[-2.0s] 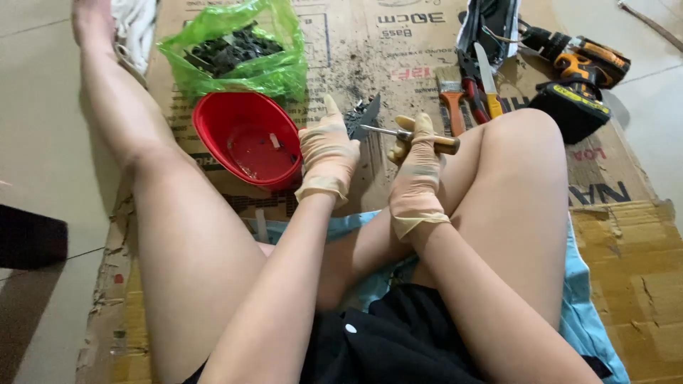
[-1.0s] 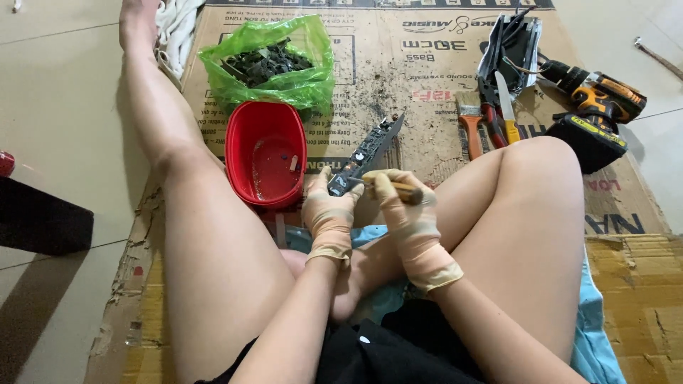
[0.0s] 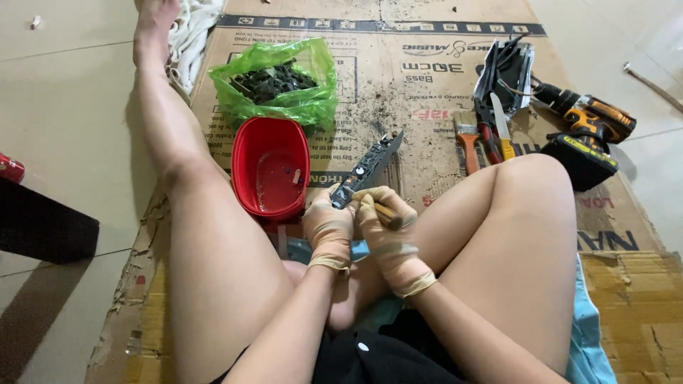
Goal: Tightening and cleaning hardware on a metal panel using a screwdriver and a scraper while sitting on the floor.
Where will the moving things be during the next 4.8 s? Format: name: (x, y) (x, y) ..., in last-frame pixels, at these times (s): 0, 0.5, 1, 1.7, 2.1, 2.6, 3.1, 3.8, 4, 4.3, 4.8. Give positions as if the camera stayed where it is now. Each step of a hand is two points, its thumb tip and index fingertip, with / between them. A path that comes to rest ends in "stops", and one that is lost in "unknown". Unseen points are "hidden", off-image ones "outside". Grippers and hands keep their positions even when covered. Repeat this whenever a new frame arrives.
wooden-handled screwdriver: (377, 210) (390, 188) (389, 188) (393, 205) (398, 185) (394, 223) (388, 212) (376, 201) (368, 195) (375, 191) (371, 204)
left hand: (355, 197)/(336, 189) (357, 198)/(338, 189) (362, 200)/(341, 192) (358, 198)/(338, 190) (364, 201)/(319, 178) (359, 199)/(341, 184) (357, 200)/(341, 184) (355, 200)/(338, 183) stops
right hand: (366, 196)/(358, 192) (377, 180)/(384, 177) (379, 185)/(386, 176) (388, 208)/(388, 194) (388, 193)/(394, 192) (381, 223)/(382, 211) (374, 209)/(373, 203) (376, 206)/(372, 208) (359, 195)/(373, 195) (374, 201)/(370, 193) (357, 205)/(354, 204)

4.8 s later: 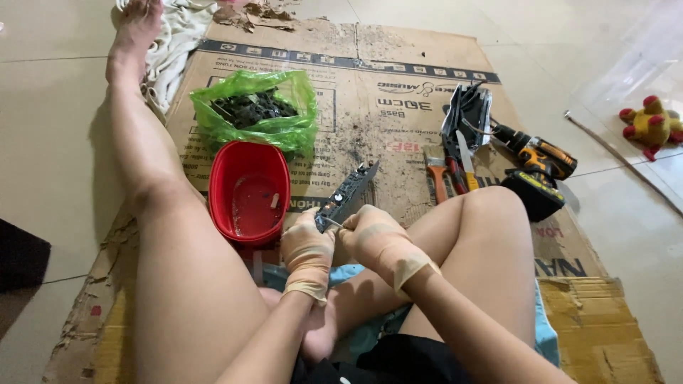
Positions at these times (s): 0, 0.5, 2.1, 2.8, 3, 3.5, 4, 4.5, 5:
wooden-handled screwdriver: (352, 231) (337, 222) (331, 223) (347, 223) (359, 225) stops
left hand: (331, 226)/(316, 208) (332, 240)/(323, 224) (324, 229)/(316, 217) (330, 209)/(320, 201) (327, 210)/(319, 201) (330, 205)/(319, 211) (323, 201)/(314, 214) (320, 206)/(312, 209) (263, 100)/(268, 106)
right hand: (339, 232)/(336, 231) (334, 231)/(332, 227) (323, 234)/(321, 229) (340, 220)/(345, 215) (357, 224)/(359, 222) (358, 224)/(358, 222) stops

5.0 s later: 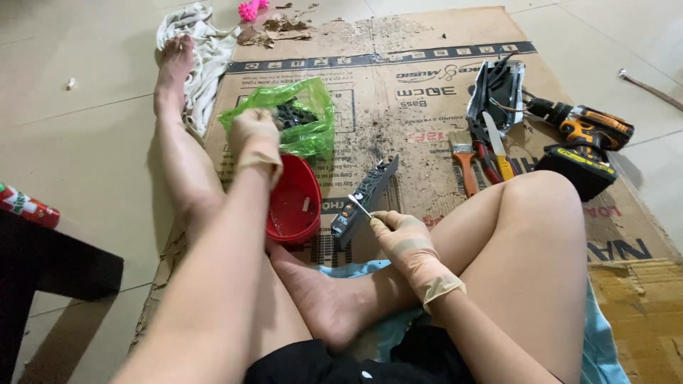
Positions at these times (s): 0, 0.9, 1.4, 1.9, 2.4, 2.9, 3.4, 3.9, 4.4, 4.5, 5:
wooden-handled screwdriver: (376, 221) (379, 228) (382, 217) (398, 222) (389, 236) (385, 237) (368, 217) (388, 222) (387, 223) (380, 232) (381, 236)
left hand: (273, 116)/(278, 121) (298, 146)/(293, 138) (293, 160)/(282, 162) (382, 222)/(355, 194) (369, 230)/(330, 197) (357, 220)/(341, 206) stops
right hand: (373, 221)/(373, 215) (371, 226)/(374, 218) (370, 226)/(379, 211) (390, 232)/(397, 218) (382, 241)/(384, 226) (375, 238)/(376, 225) (355, 224)/(354, 222) (379, 226)/(379, 219) (377, 225)/(380, 212) (374, 235)/(375, 220) (371, 239)/(375, 223)

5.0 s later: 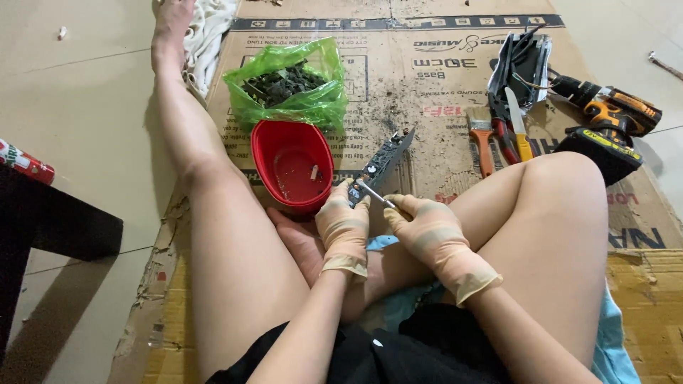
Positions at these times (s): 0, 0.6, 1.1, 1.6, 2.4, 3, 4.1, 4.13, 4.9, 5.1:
wooden-handled screwdriver: (394, 209) (424, 173) (388, 208) (384, 209) (396, 206) (389, 213) (384, 217) (384, 216) (388, 207) (402, 202)
left hand: (366, 192)/(351, 177) (384, 200)/(366, 185) (375, 191)/(363, 192) (372, 203)/(365, 178) (373, 211)/(364, 176) (374, 207)/(362, 183) (363, 170)/(349, 193) (365, 179)/(353, 189) (375, 209)/(363, 181) (377, 213)/(362, 184)
right hand: (384, 211)/(388, 195) (416, 173)/(429, 157) (369, 209)/(377, 193) (364, 207)/(372, 193) (378, 197)/(379, 191) (372, 204)/(368, 196) (376, 202)/(365, 185) (376, 202)/(365, 185) (379, 194)/(370, 184) (383, 186)/(375, 181)

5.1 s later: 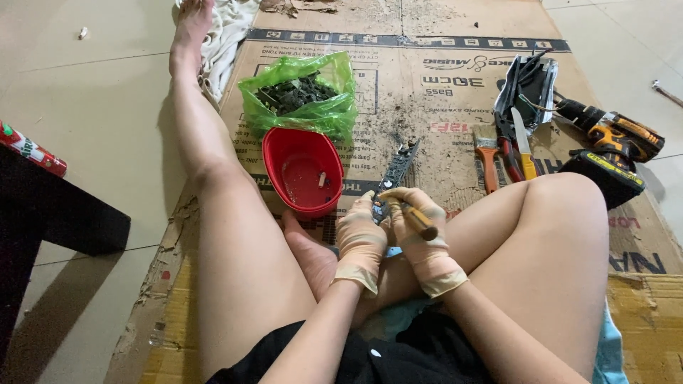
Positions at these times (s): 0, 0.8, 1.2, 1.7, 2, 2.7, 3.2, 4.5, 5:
wooden-handled screwdriver: (410, 214) (385, 214) (373, 221) (386, 226) (387, 227) (372, 225) (382, 232) (380, 227) (385, 229)
left hand: (383, 224)/(369, 195) (378, 199)/(370, 196) (366, 204)/(369, 196) (370, 190)/(359, 207) (369, 184)/(357, 209) (369, 189)/(370, 197) (371, 181)/(359, 204) (372, 185)/(362, 208) (371, 188)/(368, 209)
right hand: (391, 198)/(384, 193) (373, 206)/(380, 199) (366, 216)/(368, 208) (376, 215)/(373, 210) (380, 210)/(373, 210) (367, 223)/(367, 210) (372, 231)/(374, 217) (378, 229)/(383, 220) (372, 227)/(383, 217)

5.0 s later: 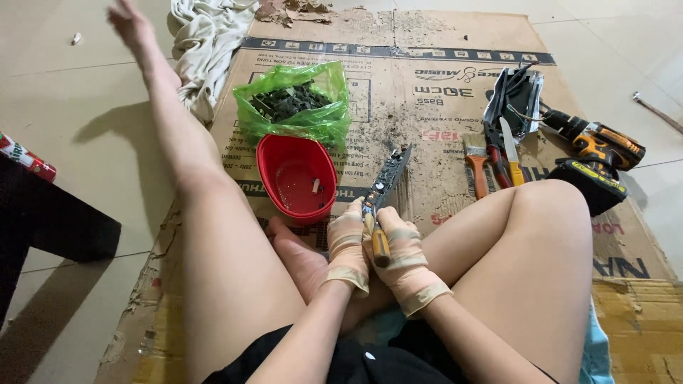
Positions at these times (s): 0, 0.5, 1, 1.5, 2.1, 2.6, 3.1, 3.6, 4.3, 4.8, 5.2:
wooden-handled screwdriver: (378, 236) (379, 237) (391, 222) (423, 211) (422, 211) (401, 216) (345, 203) (365, 217) (402, 221) (428, 216) (423, 217)
dark metal panel with hardware: (385, 182) (386, 182) (393, 182) (395, 178) (398, 179) (376, 176) (376, 176) (376, 176) (376, 176) (376, 176) (401, 176)
left hand: (364, 195)/(361, 216) (361, 196)/(361, 214) (382, 220)/(368, 204) (382, 200)/(368, 193) (377, 197)/(374, 189) (352, 149)/(350, 151) (199, 135)/(205, 122) (293, 171)/(279, 188) (250, 135)/(235, 114) (384, 168)/(386, 152) (386, 198)/(367, 169)
right hand: (365, 234)/(376, 224) (370, 234)/(374, 221) (380, 209)/(383, 211) (400, 190)/(394, 208) (400, 194)/(394, 209) (372, 193)/(363, 208) (309, 172)/(291, 159) (335, 190)/(327, 181) (379, 198)/(370, 197) (408, 194)/(404, 197) (401, 202)/(415, 209)

